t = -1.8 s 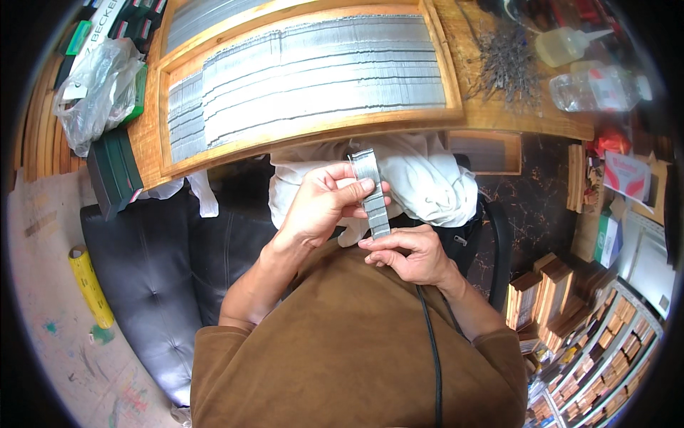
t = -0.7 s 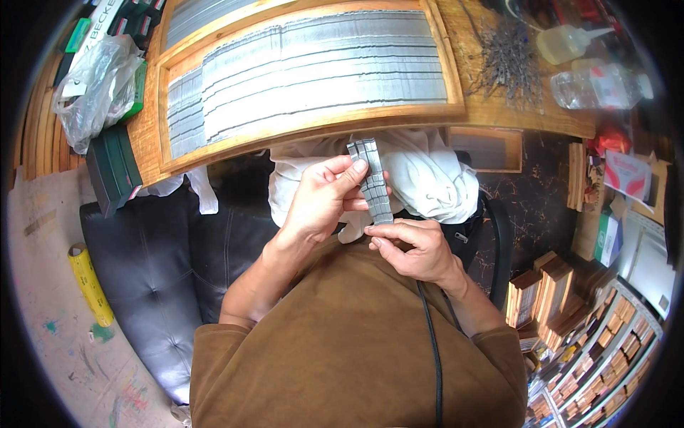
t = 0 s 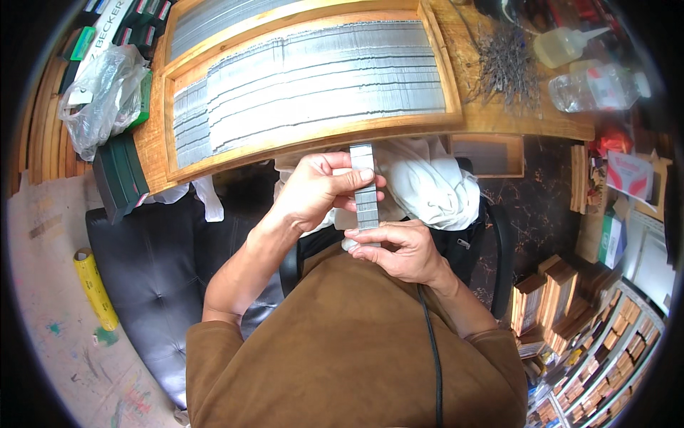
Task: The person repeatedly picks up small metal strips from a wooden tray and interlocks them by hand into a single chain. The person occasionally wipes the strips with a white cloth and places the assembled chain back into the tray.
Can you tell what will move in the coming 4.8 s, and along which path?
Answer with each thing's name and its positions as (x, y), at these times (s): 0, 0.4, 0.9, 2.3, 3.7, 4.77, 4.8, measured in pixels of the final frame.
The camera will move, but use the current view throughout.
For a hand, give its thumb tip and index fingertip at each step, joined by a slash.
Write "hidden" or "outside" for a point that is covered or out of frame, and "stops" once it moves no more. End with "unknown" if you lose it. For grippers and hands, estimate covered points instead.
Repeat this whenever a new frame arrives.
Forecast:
bundle of thin metal strips: (364, 187) (366, 187) (361, 196) (318, 144) (340, 212) stops
left hand: (369, 172)/(374, 169) (373, 174)/(377, 171) (369, 186)/(373, 182) (334, 148)/(347, 128) (350, 215)/(354, 204) stops
right hand: (360, 250)/(355, 237) (365, 248)/(358, 235) (375, 216)/(381, 200) (323, 142)/(310, 126) (342, 213)/(337, 202) (343, 218)/(340, 207) (343, 217)/(341, 207)

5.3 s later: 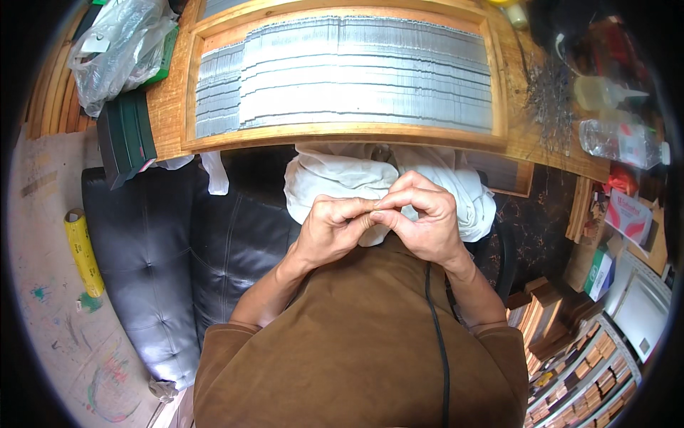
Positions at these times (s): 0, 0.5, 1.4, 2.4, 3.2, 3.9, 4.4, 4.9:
bundle of thin metal strips: (371, 212) (382, 205) (395, 206) (396, 118) (368, 193) (367, 206) stops
left hand: (375, 214)/(386, 201) (382, 212)/(390, 196) (404, 214)/(412, 198) (398, 139)/(406, 125) (377, 198)/(384, 194) (374, 213)/(379, 207) (376, 215)/(382, 204) (381, 214)/(386, 203)
right hand: (374, 213)/(376, 205) (388, 206)/(390, 198) (399, 206)/(398, 195) (389, 131)/(391, 112) (370, 195)/(370, 187) (371, 211)/(370, 200) (374, 210)/(376, 202) (377, 207)/(378, 201)

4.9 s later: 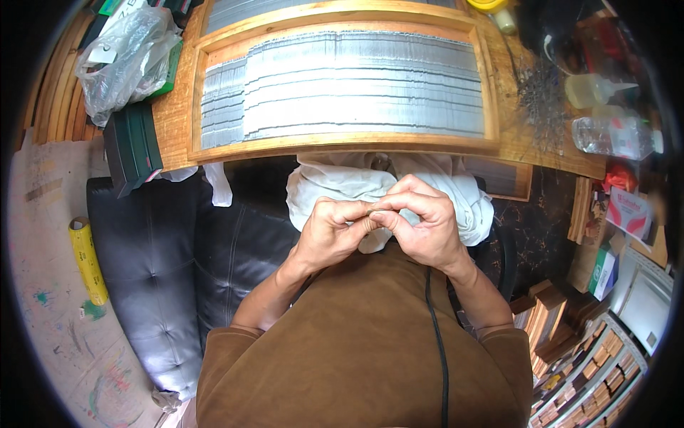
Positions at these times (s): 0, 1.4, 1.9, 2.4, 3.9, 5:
bundle of thin metal strips: (372, 213) (389, 228) (382, 199) (384, 198) (366, 211) (364, 219)
left hand: (381, 220)/(385, 209) (398, 212)/(398, 214) (387, 172)/(394, 173) (382, 163)/(393, 165) (377, 217)/(384, 207) (370, 224)/(375, 218)
right hand: (377, 213)/(377, 206) (391, 206)/(397, 189) (378, 254)/(378, 244) (372, 255)/(374, 243) (372, 213)/(368, 201) (366, 223)/(365, 210)

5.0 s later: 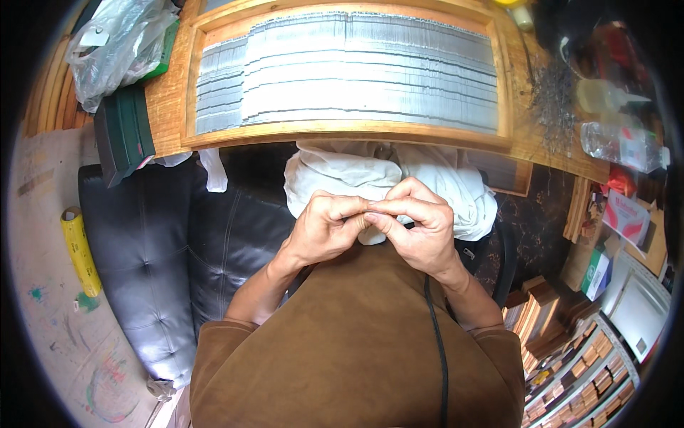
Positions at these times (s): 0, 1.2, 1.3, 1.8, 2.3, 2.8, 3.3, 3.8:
bundle of thin metal strips: (368, 212) (366, 209) (366, 209) (370, 197) stops
left hand: (373, 216)/(379, 210) (374, 215)/(379, 204) (373, 215)/(377, 206) (380, 169)/(387, 173) (379, 203)/(384, 188) (380, 204)/(384, 192) (377, 206)/(381, 194) (376, 207)/(381, 196)
right hand: (370, 216)/(370, 203) (370, 213)/(369, 203) (370, 213)/(367, 201) (379, 153)/(371, 161) (374, 201)/(371, 186) (375, 200)/(372, 188) (375, 202)/(375, 189) (374, 202)/(378, 192)

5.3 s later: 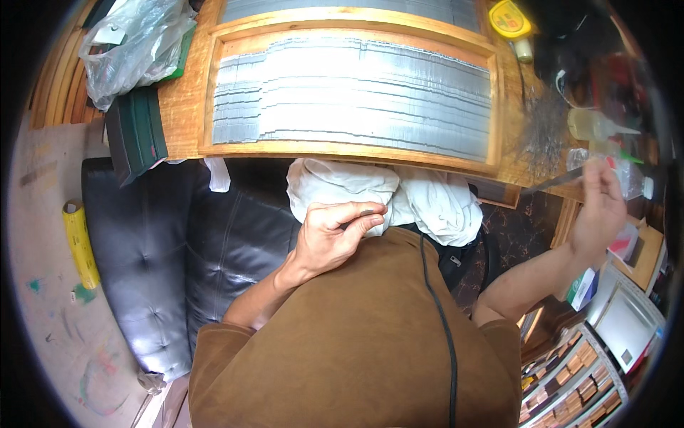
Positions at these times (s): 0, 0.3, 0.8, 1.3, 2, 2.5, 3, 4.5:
right hand: (581, 162)/(583, 155) (393, 208)/(393, 203) (377, 220)/(377, 211) (376, 225)/(375, 216) (377, 228)/(380, 219) (386, 220)/(386, 214) (607, 166)/(607, 162) (379, 228)/(382, 220)

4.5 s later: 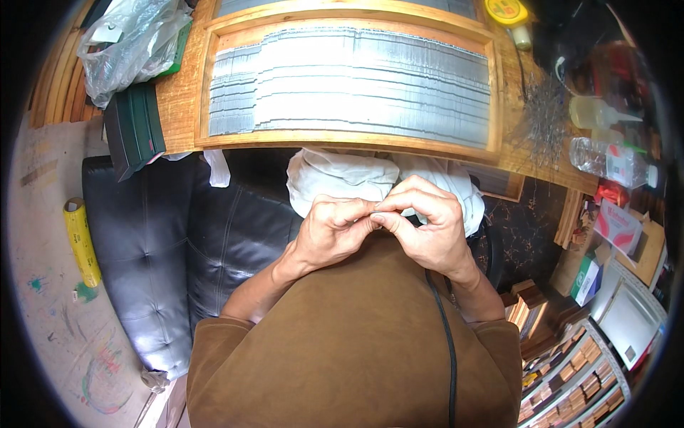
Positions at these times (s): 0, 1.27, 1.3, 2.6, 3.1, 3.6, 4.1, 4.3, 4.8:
bundle of thin metal strips: (373, 213) (371, 207) (370, 208) (386, 193) (384, 191) (381, 201) (363, 215) stops
thin metal strip: hidden (567, 162) (581, 159) hidden hidden hidden hidden hidden hidden
left hand: (379, 221)/(387, 207) (384, 217)/(390, 203) (384, 216)/(390, 202) (398, 175)/(401, 175) (396, 181)/(397, 181) (389, 208)/(388, 207) (373, 221)/(376, 218) (373, 220)/(378, 216) (370, 218)/(377, 208)
right hand: (378, 217)/(381, 209) (592, 160)/(591, 152) (605, 160)/(605, 155) (374, 244)/(371, 237) (372, 244)/(370, 236) (384, 205)/(383, 187) (366, 220)/(366, 210) (365, 219)/(365, 208) (372, 218)/(376, 207)

